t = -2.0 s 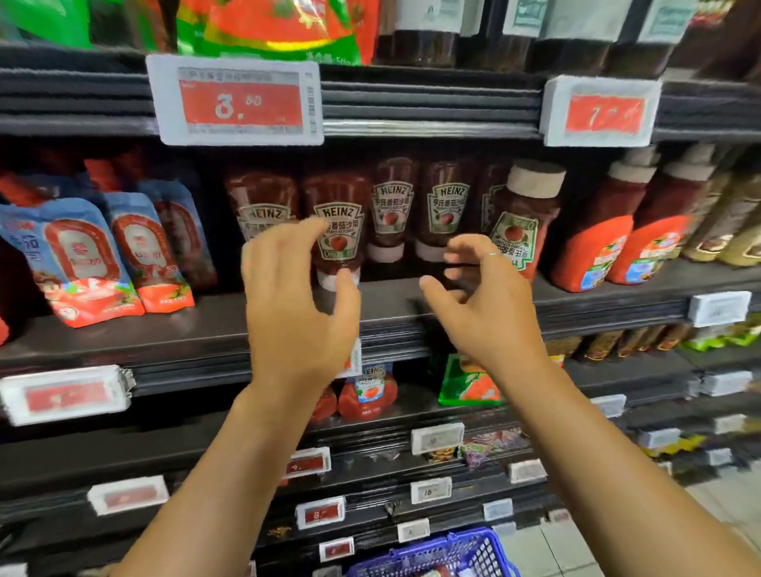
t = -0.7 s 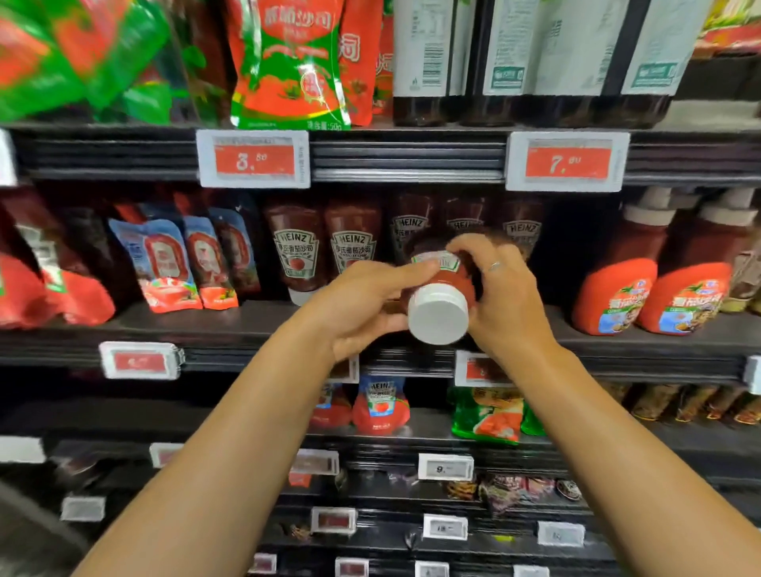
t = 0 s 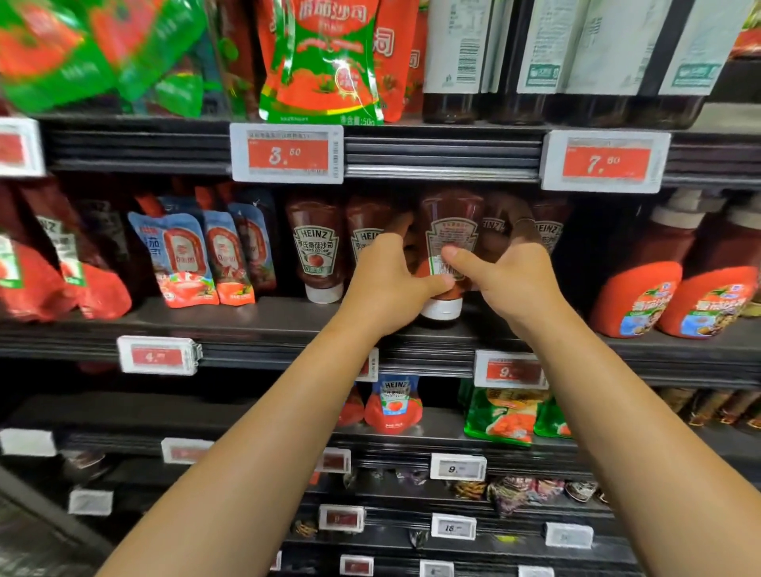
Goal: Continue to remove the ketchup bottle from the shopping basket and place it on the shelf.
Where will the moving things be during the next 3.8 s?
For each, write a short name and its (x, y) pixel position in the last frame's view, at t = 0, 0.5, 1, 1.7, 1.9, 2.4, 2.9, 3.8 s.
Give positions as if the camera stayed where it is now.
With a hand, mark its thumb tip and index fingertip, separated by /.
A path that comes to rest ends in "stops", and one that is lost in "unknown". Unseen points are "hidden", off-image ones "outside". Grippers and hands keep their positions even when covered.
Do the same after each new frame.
left hand: (453, 278)/(427, 233) (439, 276)/(421, 265) (483, 236)/(443, 198) (435, 241)/(435, 233) (410, 235)/(392, 237) (371, 276)/(328, 287) (380, 281)/(303, 275) (358, 281)/(294, 256)
right hand: (444, 249)/(486, 214) (438, 262)/(471, 240) (438, 279)/(468, 248) (435, 287)/(473, 266) (426, 286)/(472, 275) (420, 290)/(467, 289) (417, 297)/(456, 291) (419, 296)/(461, 284)

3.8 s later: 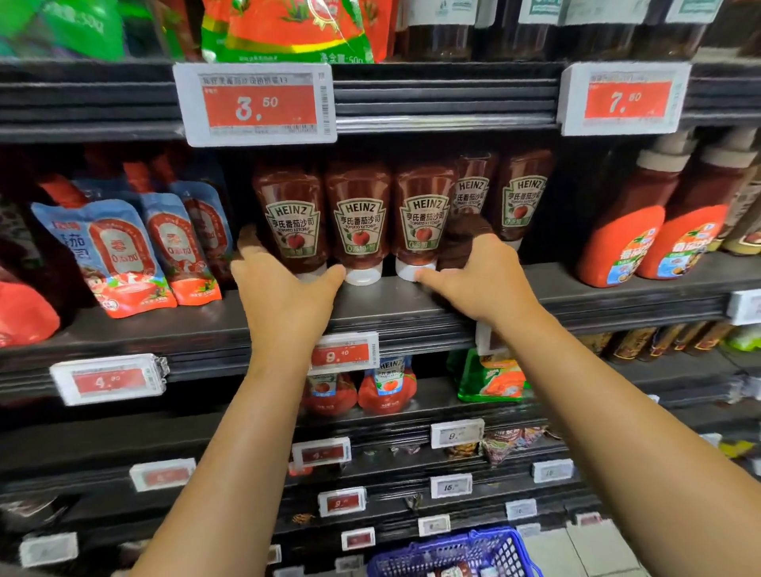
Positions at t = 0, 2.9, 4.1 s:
Heinz ketchup bottle: hidden outside (616, 569)
Heinz ketchup bottle: hidden outside (682, 544)
left hand: (341, 260)/(261, 239) outside (637, 551)/(608, 523)
right hand: (409, 269)/(449, 251) outside (694, 525)/(624, 479)

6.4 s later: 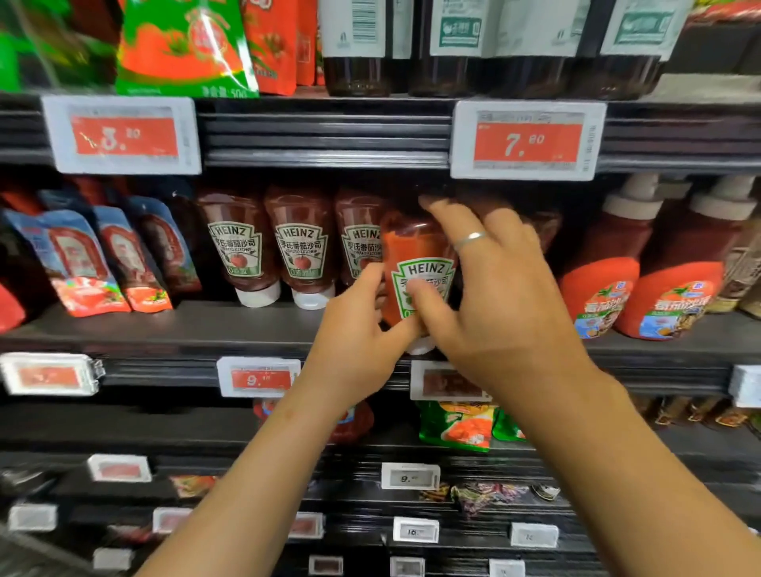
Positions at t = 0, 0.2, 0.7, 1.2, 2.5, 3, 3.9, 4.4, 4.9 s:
Heinz ketchup bottle: (419, 281) (424, 271) (429, 260) (438, 247) (438, 247) (440, 251) (434, 253) stops
Heinz ketchup bottle: hidden hidden hidden (499, 261) (516, 272) (506, 259) stops
left hand: (428, 310)/(419, 275) (443, 305)/(414, 290) (409, 268)/(355, 263) (416, 255)/(381, 226) (504, 290)/(470, 270) (447, 280)/(431, 178) (341, 265)/(223, 241) (313, 272)/(252, 267) (295, 279)/(232, 273)
right hand: (416, 281)/(433, 199) (416, 267)/(435, 207) (439, 245)/(441, 177) (488, 255)/(493, 202) (516, 255)/(533, 218) (509, 284)/(523, 208) (441, 282)/(535, 243) (475, 280)/(540, 248) (478, 302)/(550, 262)

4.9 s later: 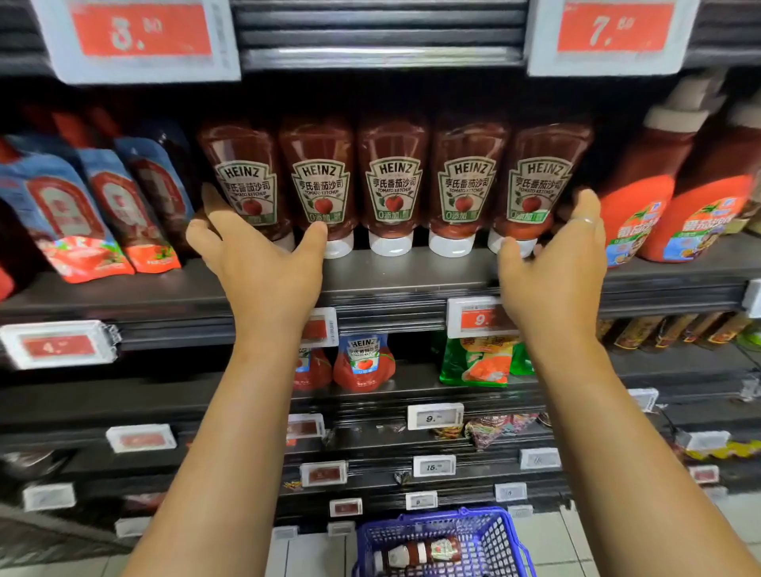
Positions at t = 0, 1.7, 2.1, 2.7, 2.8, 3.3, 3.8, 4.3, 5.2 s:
Heinz ketchup bottle: (398, 557) hidden (408, 567) outside outside outside (542, 560) (489, 444) (228, 221)
Heinz ketchup bottle: hidden hidden outside outside outside (511, 575) (606, 516) (588, 408) (390, 226)

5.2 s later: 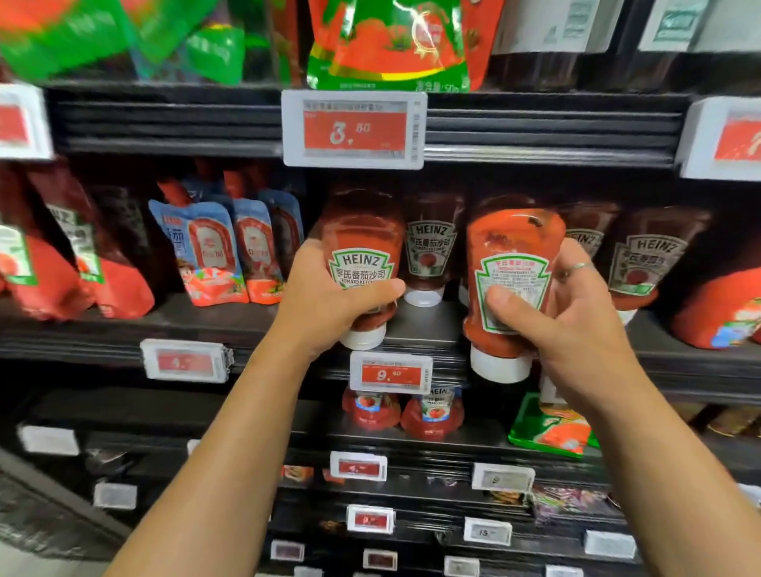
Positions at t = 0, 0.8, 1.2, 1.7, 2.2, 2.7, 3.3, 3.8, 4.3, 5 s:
Heinz ketchup bottle: (361, 274) (355, 273) (355, 268) (371, 271) (376, 273) (376, 273) (376, 273) (377, 271) (367, 271) (357, 270)
Heinz ketchup bottle: (509, 292) (541, 282) (541, 282) (541, 282) (543, 276) (551, 279) (538, 281) (524, 281) (487, 279) (434, 274)
left hand: (398, 292)/(382, 251) (384, 311)/(344, 261) (378, 303)/(356, 264) (394, 311)/(355, 262) (569, 307)/(521, 234) (598, 319)/(517, 232) (533, 308)/(519, 268) (418, 310)/(356, 269) (411, 306)/(328, 247) (401, 310)/(348, 266)
right hand: (489, 292)/(512, 253) (532, 335)/(597, 282) (360, 303)/(387, 248) (556, 301)/(610, 276) (531, 323)/(559, 268) (534, 347)/(575, 273) (544, 312)/(566, 258) (511, 333)/(540, 267) (464, 327)/(507, 265) (406, 323)/(453, 268)

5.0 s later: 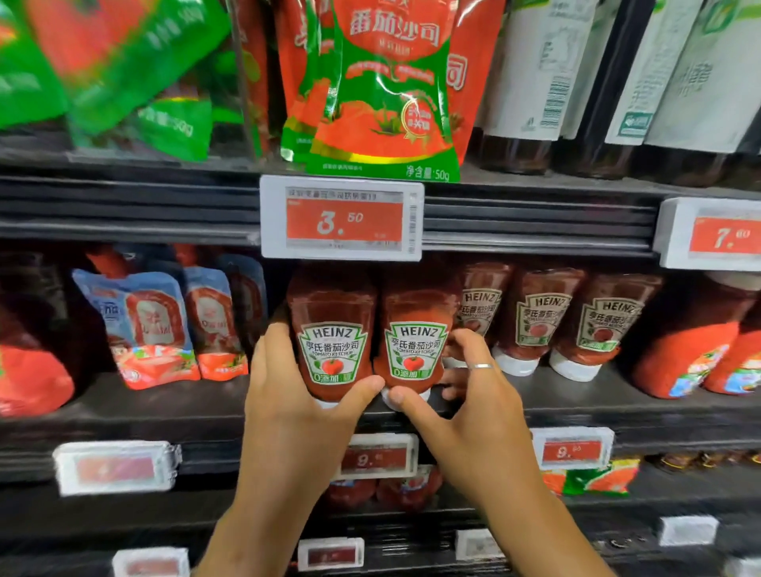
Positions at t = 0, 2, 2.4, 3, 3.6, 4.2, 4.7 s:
Heinz ketchup bottle: hidden outside outside outside outside outside (670, 422)
left hand: (382, 384)/(323, 341) outside unknown
right hand: (388, 397)/(436, 337) outside unknown

